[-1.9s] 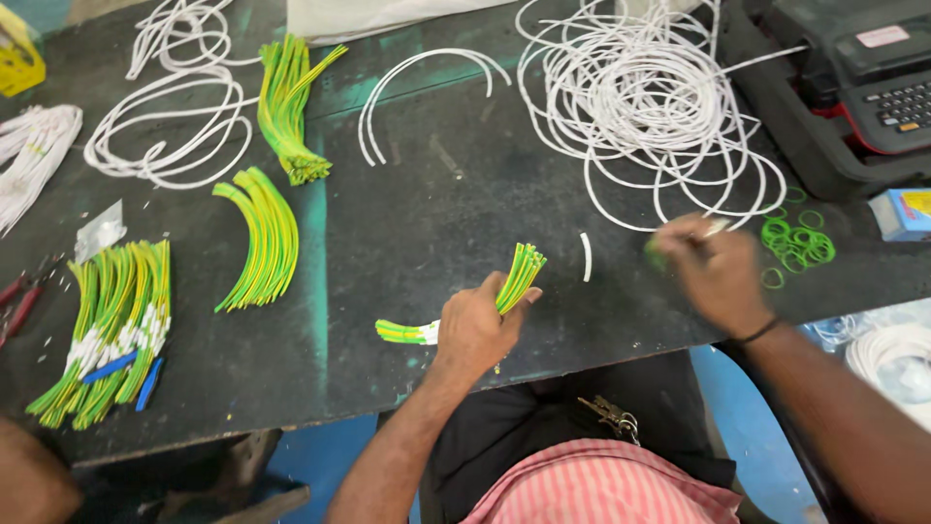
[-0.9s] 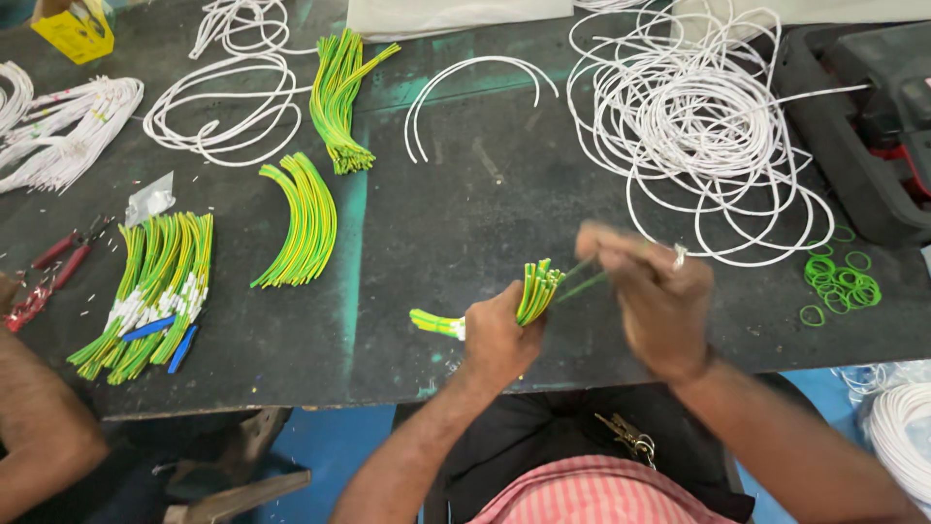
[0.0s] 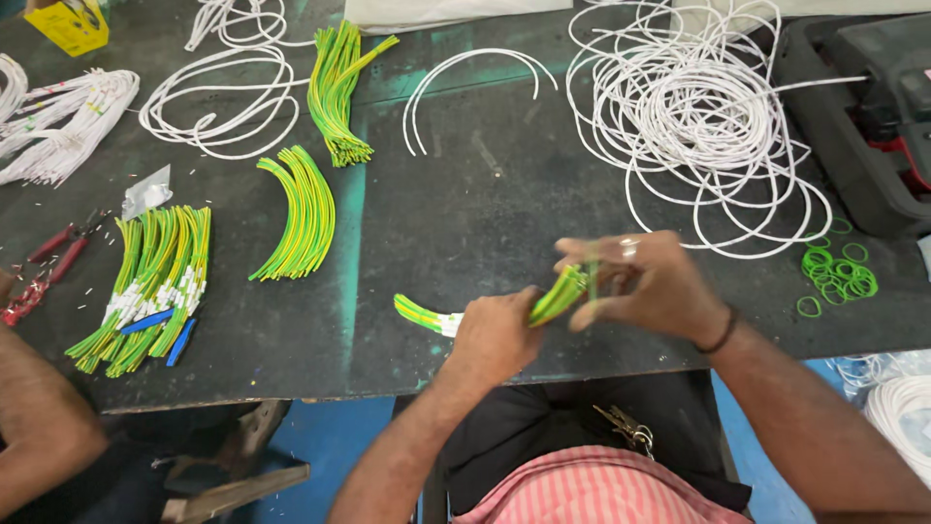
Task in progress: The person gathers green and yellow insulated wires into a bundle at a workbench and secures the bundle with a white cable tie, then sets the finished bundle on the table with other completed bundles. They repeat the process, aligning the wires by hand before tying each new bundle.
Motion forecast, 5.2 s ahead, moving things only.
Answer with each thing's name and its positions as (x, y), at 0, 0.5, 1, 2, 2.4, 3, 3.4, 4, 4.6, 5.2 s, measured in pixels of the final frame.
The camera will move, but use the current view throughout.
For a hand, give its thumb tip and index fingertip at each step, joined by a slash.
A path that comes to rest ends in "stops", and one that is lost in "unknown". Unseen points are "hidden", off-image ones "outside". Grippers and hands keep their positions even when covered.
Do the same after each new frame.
green-yellow wire bundle with white sleeves: (498, 319) (483, 317) (496, 312) (497, 279) (507, 276) (438, 274) (436, 277) (495, 310) (534, 320) (540, 310)
green rubber band: (592, 281) (571, 276) (547, 285) (504, 267) (511, 273) (478, 327) (484, 306) (543, 295) hidden hidden
left hand: (543, 316)/(541, 304) (527, 310)/(527, 301) (529, 308)/(528, 281) (510, 287)/(515, 250) (512, 280)/(530, 260) (438, 247)/(461, 280) (458, 258)/(465, 292) (518, 310)/(511, 310) (535, 313)/(543, 285) (551, 330)/(545, 289)
right hand: (580, 321)/(565, 247) (559, 300)/(545, 287) (540, 303)/(538, 280) (519, 283)/(521, 256) (531, 275)/(521, 272) (519, 369)/(510, 358) (511, 294)/(517, 309) (545, 334)/(512, 256) (534, 246)/(567, 259) (534, 238)/(563, 250)

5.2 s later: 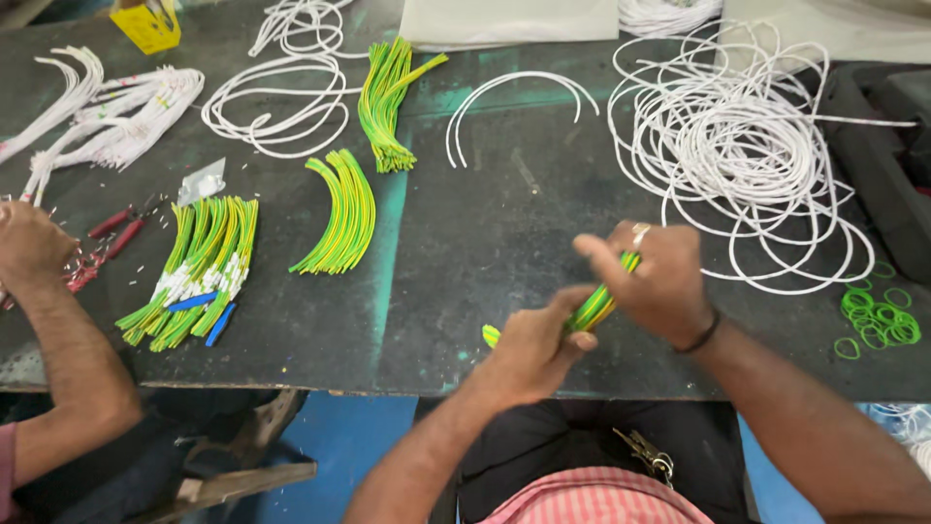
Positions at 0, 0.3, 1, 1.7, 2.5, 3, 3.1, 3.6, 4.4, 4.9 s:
green-yellow wire bundle with white sleeves: (579, 319) (585, 312) (577, 301) (250, 274) (265, 269) stops
green-yellow wire bundle: (359, 211) (359, 211) (359, 211) (359, 211) (359, 211) (359, 211) (359, 211) (379, 202) (356, 175) (595, 325)
green-yellow wire bundle with stray strands: (345, 217) (345, 217) (345, 217) (345, 217) (345, 217) (345, 217) (345, 217) (345, 217) (387, 198) (413, 242)
left hand: (588, 340)/(584, 299) (581, 338)/(570, 323) (583, 310)/(569, 305) (304, 268)/(259, 261) outside outside (539, 395)/(518, 367) (384, 214)/(360, 219) (344, 176)/(333, 175) (553, 320)/(554, 304)
right hand: (580, 246)/(608, 260) (611, 210)/(650, 243) (681, 189)/(667, 260) (715, 243)/(710, 271) (615, 341)/(626, 342) (616, 343)/(631, 344) (620, 342)/(632, 343) (618, 341)/(633, 339) (620, 344)/(631, 342) (662, 222)/(638, 232)

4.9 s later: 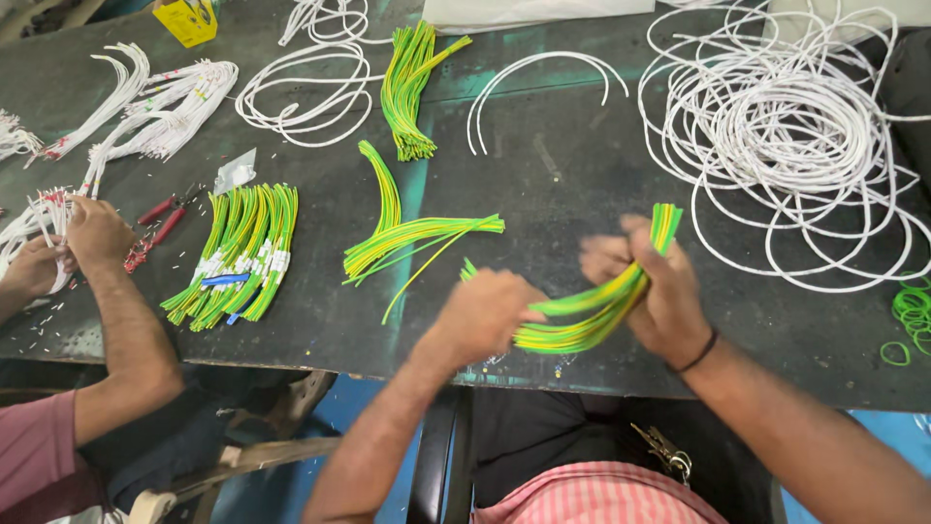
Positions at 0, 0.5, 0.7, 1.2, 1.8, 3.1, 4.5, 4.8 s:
green-yellow wire bundle: (589, 323) (633, 246) (515, 292) (564, 347) (571, 330) (634, 281) (529, 309) (524, 318)
left hand: (543, 316)/(545, 300) (605, 321)/(602, 299) (507, 276)/(524, 255) (514, 292)/(473, 260) (571, 344)/(552, 319) (592, 321)/(567, 319) (578, 313)/(566, 294) (594, 314)/(577, 301)
right hand: (658, 216)/(631, 227) (651, 260)/(614, 213) (534, 381)/(536, 365) (599, 370)/(608, 335) (616, 317)/(614, 309) (821, 194)/(730, 261) (648, 216)/(650, 247) (660, 230)/(655, 232)

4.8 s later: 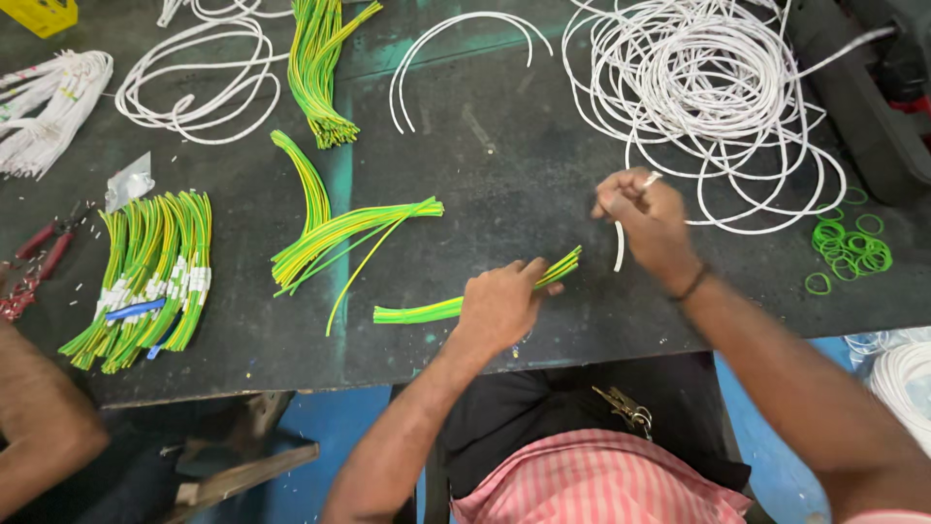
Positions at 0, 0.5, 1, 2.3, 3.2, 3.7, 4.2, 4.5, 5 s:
short white sleeve tube: (620, 246) (593, 257) (568, 267) (585, 253) (576, 273) (590, 267) (602, 261) (586, 269) (574, 272)
left hand: (553, 290)/(535, 278) (537, 282)/(523, 267) (534, 287)/(521, 275) (547, 294)/(536, 279) (549, 303)/(538, 287) stops
right hand: (609, 194)/(604, 196) (611, 262)/(602, 254) (579, 275)/(575, 262) (592, 264)/(587, 254) (596, 290)/(584, 282) (590, 283)/(575, 280) (606, 264)/(608, 259) (607, 274)/(599, 264) (605, 275)/(594, 269)

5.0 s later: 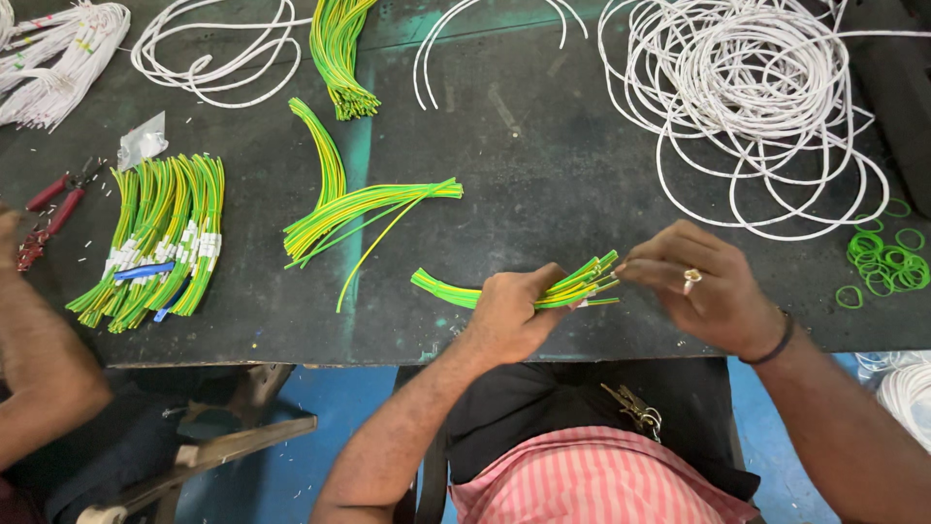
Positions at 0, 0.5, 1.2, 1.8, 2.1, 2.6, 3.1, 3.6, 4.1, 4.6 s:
green-yellow wire bundle: (515, 297) (522, 298) (528, 302) (525, 302) (531, 301) (528, 290) (514, 279) (491, 283) (497, 265) (482, 279)
short white sleeve tube: (614, 274) (619, 281) (626, 248) hidden hidden hidden hidden hidden hidden hidden
left hand: (577, 304)/(570, 286) (581, 310)/(573, 292) (584, 315)/(581, 296) (581, 317)/(574, 298) (564, 312)/(570, 288) (549, 285)/(549, 278) (525, 264)/(528, 257) (473, 243)/(501, 240) (507, 271)/(524, 258) (477, 257)/(498, 296)
right hand: (638, 277)/(628, 271) (642, 274)/(627, 268) (635, 252)/(631, 237) (630, 288)/(626, 282) (615, 298)/(607, 270) (600, 259)/(579, 258) (572, 233)/(556, 236) (570, 244)/(551, 265) (606, 162)/(578, 204) (512, 236)/(497, 255)

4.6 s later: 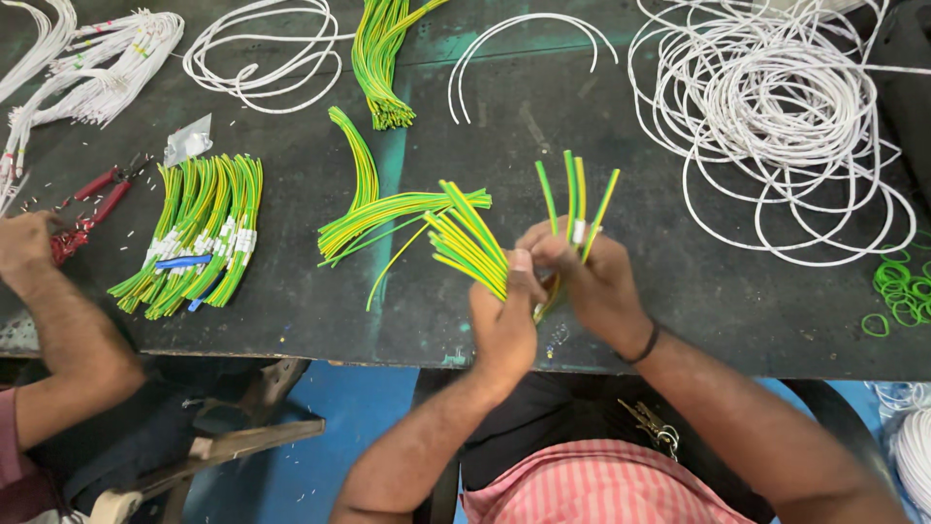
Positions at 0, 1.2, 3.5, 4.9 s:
green-yellow wire bundle: (521, 279) (544, 296) (424, 164) (275, 47)
long looped white tubing: (263, 55) (263, 55) outside (472, 133)
left hand: (517, 259)/(534, 297) (578, 308)/(577, 319) (425, 170)/(419, 163) (302, 45)/(299, 79)
right hand: (553, 241)/(536, 259) (553, 328)/(539, 311) outside outside

